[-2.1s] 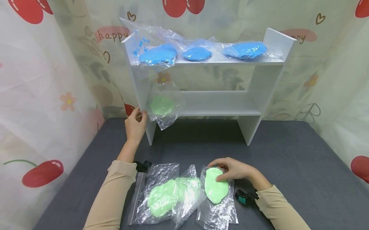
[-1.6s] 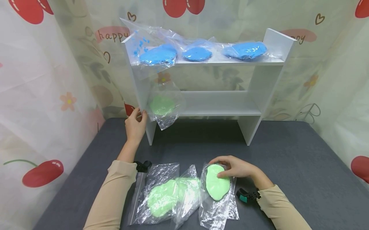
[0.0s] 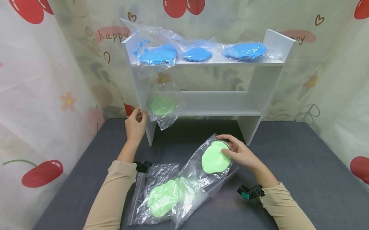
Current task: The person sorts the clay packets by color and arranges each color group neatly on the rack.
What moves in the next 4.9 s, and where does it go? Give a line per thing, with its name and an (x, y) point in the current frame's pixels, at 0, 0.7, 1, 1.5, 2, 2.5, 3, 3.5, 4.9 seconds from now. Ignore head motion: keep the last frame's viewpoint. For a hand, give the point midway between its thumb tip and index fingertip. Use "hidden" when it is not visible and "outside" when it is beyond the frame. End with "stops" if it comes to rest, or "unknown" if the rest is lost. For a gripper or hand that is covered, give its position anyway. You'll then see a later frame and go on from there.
green clay packet in clear bag: (214, 160) (211, 151) (212, 147) (213, 141) (214, 133) (213, 124) (214, 118) (214, 112) (212, 103)
right hand: (217, 143) (219, 140) (221, 137) (223, 131) (226, 124) (227, 117) (227, 112) (228, 108) (223, 103)

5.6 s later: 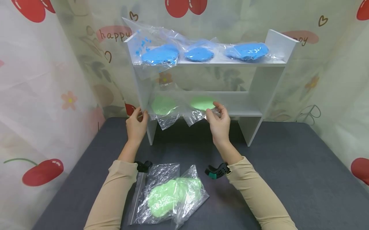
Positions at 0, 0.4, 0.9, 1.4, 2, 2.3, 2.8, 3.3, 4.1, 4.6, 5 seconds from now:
green clay packet in clear bag: (202, 104) (196, 104) (192, 104) (190, 103) (189, 103) (188, 103) (191, 104) (193, 104) stops
right hand: (210, 106) (203, 108) (198, 110) (194, 110) (192, 110) (192, 110) (193, 111) (195, 114) (194, 136) (196, 147) (194, 149)

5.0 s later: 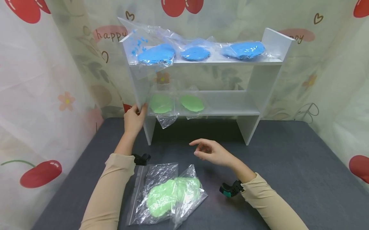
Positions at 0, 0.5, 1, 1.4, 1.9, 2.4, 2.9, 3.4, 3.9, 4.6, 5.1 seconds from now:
right hand: (192, 148) (191, 151) (187, 156) (186, 163) (183, 176) (183, 180) (184, 181) (183, 180) (183, 180) (184, 179) (185, 178)

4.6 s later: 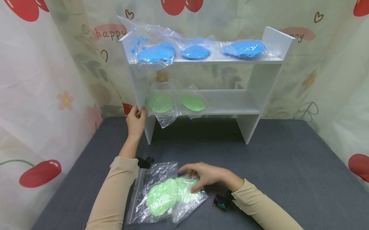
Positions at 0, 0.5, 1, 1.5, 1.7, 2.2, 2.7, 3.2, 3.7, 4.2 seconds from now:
green clay packet in clear bag: (188, 192) (189, 192) (191, 193) (194, 194) (196, 192) (198, 186) (196, 175) (197, 167) (199, 158) (201, 150)
right hand: (184, 178) (185, 178) (188, 179) (192, 177) (193, 174) (197, 168) (201, 162) (204, 156) (207, 148) (211, 141)

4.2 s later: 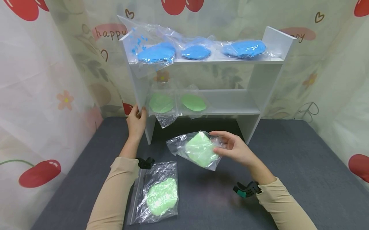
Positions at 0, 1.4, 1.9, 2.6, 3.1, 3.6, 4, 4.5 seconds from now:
green clay packet in clear bag: (201, 150) (212, 128) (215, 118) (218, 109) (220, 104) (220, 100) (219, 101) (216, 102)
right hand: (211, 141) (224, 123) (227, 118) (228, 110) (229, 104) (229, 101) (225, 101) (223, 101)

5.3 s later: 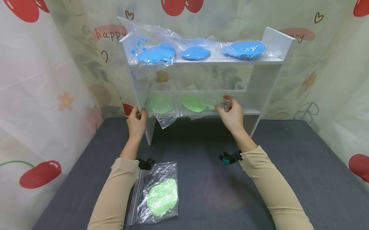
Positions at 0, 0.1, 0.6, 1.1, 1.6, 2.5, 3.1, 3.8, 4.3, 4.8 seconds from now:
right hand: (218, 100) (218, 100) (220, 99) (224, 104) (223, 113) (208, 135) (189, 156) (177, 167) (172, 170) (169, 172)

